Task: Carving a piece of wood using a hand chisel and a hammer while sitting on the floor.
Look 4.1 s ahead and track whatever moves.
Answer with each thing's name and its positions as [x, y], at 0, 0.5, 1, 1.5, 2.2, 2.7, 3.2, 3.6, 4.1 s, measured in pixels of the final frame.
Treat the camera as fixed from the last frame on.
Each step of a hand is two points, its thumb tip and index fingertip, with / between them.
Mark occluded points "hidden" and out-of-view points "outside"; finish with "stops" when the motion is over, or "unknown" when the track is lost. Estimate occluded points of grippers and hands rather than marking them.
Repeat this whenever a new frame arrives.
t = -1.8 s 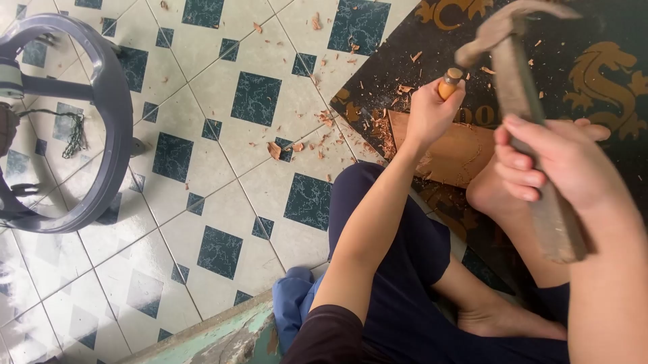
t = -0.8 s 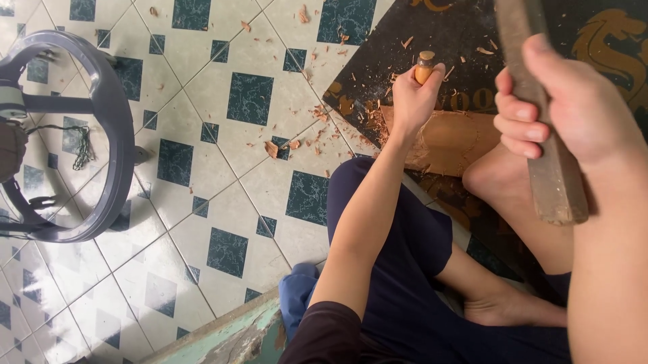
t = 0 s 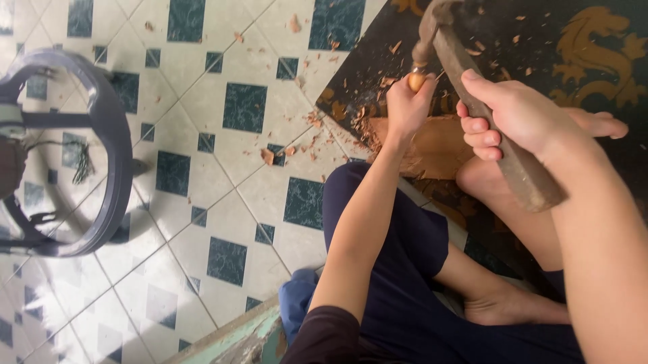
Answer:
claw hammer with wooden handle: [478, 99] [476, 107] [493, 103] [496, 104] [595, 204] [606, 229] [566, 212] [555, 225] [581, 248]
chisel with orange handle: [413, 88] [413, 91] [407, 94] [409, 92] [413, 83] [391, 71] [379, 70] [427, 115] [456, 138]
reddish wooden plank: [433, 147] [433, 147] [433, 147] [433, 147] [444, 137] [445, 123] [441, 117] stops
left hand: [432, 77]/[423, 97] [431, 80]/[422, 97] [424, 83]/[416, 103] [426, 83]/[420, 100] [434, 66]/[418, 89] [415, 47]/[400, 70] [393, 38]/[389, 66] [475, 101]/[447, 110] [518, 150]/[480, 137]
right hand: [460, 73]/[464, 114] [459, 87]/[466, 127] [488, 74]/[472, 123] [483, 60]/[472, 111] [601, 194]/[568, 221] [613, 229]/[580, 245] [571, 210]/[540, 230] [562, 223]/[529, 244] [584, 248]/[549, 265]

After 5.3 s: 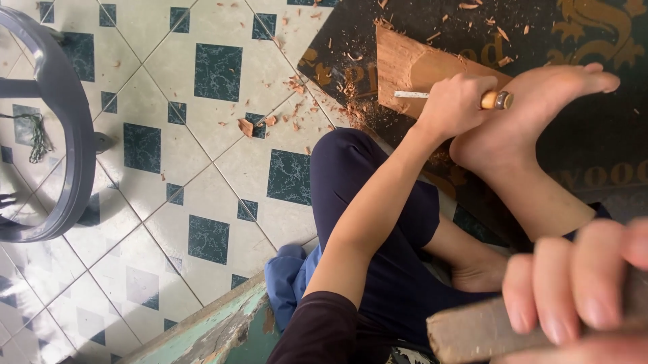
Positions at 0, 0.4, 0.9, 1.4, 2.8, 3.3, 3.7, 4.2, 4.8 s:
claw hammer with wooden handle: [577, 308] [560, 363] [556, 362] [572, 223] [558, 157] [522, 154] [558, 176] [562, 179] [610, 150]
chisel with orange handle: [455, 98] [456, 99] [447, 97] [456, 94] [450, 88] [440, 88] [452, 96] [454, 80] [455, 80]
left hand: [480, 103]/[478, 104] [490, 103]/[478, 106] [487, 97]/[472, 101] [502, 94]/[488, 97] [492, 83]/[474, 93] [492, 85]/[477, 89] [489, 99]/[474, 103] [497, 72]/[475, 86] [494, 76]/[473, 86]
right hand: outside [587, 135]/[592, 63] [529, 113]/[580, 65] [598, 213]/[564, 216] [526, 171]/[533, 184] [498, 167]/[511, 185] [520, 190]/[531, 203] [527, 193]/[533, 204] [572, 158]/[577, 171]

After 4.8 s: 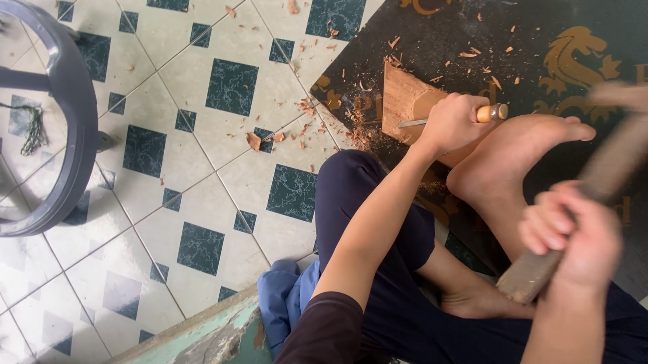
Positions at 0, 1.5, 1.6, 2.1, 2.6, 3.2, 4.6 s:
claw hammer with wooden handle: [589, 190] [523, 198] [519, 195] [520, 193] [579, 209] [579, 198] [518, 194]
chisel with orange handle: [455, 117] [443, 132] [445, 125] [428, 121] [453, 120] [452, 120] [447, 116]
left hand: [490, 117]/[470, 123] [473, 135]/[467, 134] [483, 133]/[468, 137] [464, 127]/[459, 128] [485, 124]/[476, 129] [484, 122]/[470, 127] [488, 117]/[468, 125]
right hand: [557, 194]/[562, 206] [496, 203]/[508, 220] [499, 206]/[510, 221] [496, 202]/[503, 212] [551, 216]/[554, 223] [550, 210]/[552, 219] [500, 206]/[515, 221]

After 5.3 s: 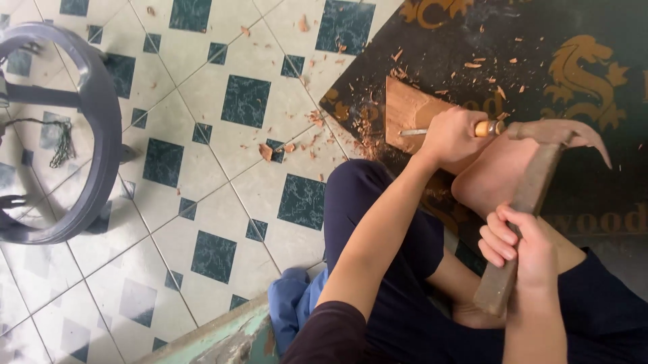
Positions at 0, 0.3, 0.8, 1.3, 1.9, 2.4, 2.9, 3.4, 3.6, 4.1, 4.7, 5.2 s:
claw hammer with wooden handle: [525, 205] [569, 208] [516, 204] [514, 196] [524, 201] [505, 191] [535, 200] [552, 222] [554, 228] [577, 226] [575, 232] [553, 212]
left hand: [501, 123]/[474, 134] [492, 131]/[476, 137] [497, 133]/[480, 142] [489, 132]/[478, 139] [485, 134]/[476, 136] [488, 133]/[488, 128] [472, 129]/[463, 135] [491, 143]/[479, 145] [492, 140]/[482, 143] [485, 138]/[479, 141] [488, 133]/[475, 138] [488, 131]/[477, 135]
right hand: [500, 206]/[507, 219] [542, 221]/[548, 227] [494, 208]/[508, 230] [483, 203]/[493, 221] [490, 210]/[502, 229] [479, 207]/[491, 223] [501, 207]/[510, 221] [518, 230]/[522, 234] [524, 234]/[528, 236] [541, 233]/[545, 238] [540, 240]/[543, 246] [520, 221]/[525, 230]

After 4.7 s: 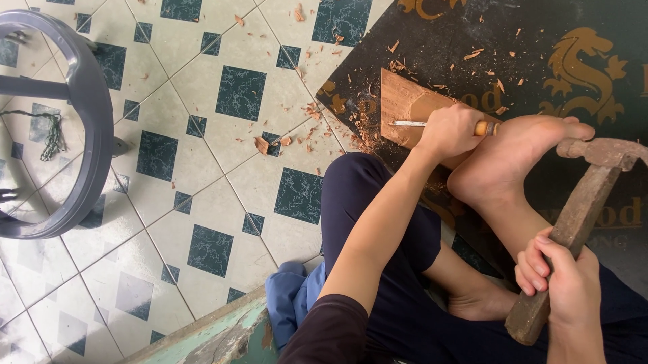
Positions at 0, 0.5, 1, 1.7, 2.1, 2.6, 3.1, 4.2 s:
claw hammer with wooden handle: [570, 229] [548, 209] [568, 206] [595, 273] [594, 237] [572, 215] [590, 215] [502, 200]
chisel with orange handle: [446, 126] [445, 126] [442, 125] [462, 137] [448, 119] [453, 125] [449, 128] [443, 126]
left hand: [483, 131]/[470, 136] [483, 129]/[472, 133] [480, 128]/[471, 132] [499, 146]/[482, 148] [488, 116]/[466, 125] [474, 130]/[471, 133] [472, 135]/[468, 136] [484, 135]/[469, 136]
right hand: [536, 237]/[539, 243] [515, 219]/[520, 228] [544, 203]/[551, 224] [588, 240]/[592, 257] [567, 238]/[573, 251] [542, 227]/[541, 231] [559, 228]/[558, 234] [479, 207]/[485, 220]

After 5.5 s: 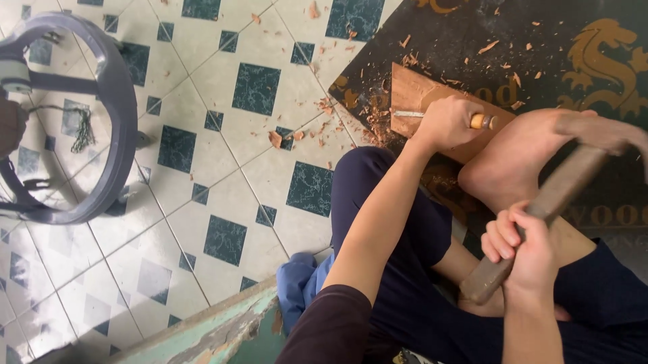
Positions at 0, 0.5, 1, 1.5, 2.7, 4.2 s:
claw hammer with wooden handle: [547, 202] [561, 205] [554, 197] [508, 190] [589, 210] [574, 219]
chisel with orange handle: [446, 118] [459, 125] [461, 120] [449, 115] [473, 129] [441, 117]
left hand: [483, 123]/[466, 130] [491, 128]/[487, 133] [505, 126]/[497, 132] [486, 121]/[483, 127] [500, 135]/[499, 139] [477, 125]/[473, 130]
right hand: [505, 213]/[514, 224] [524, 217]/[530, 232] [529, 209]/[539, 224] [492, 204]/[501, 215] [554, 226]/[555, 233] [549, 222]/[547, 229]

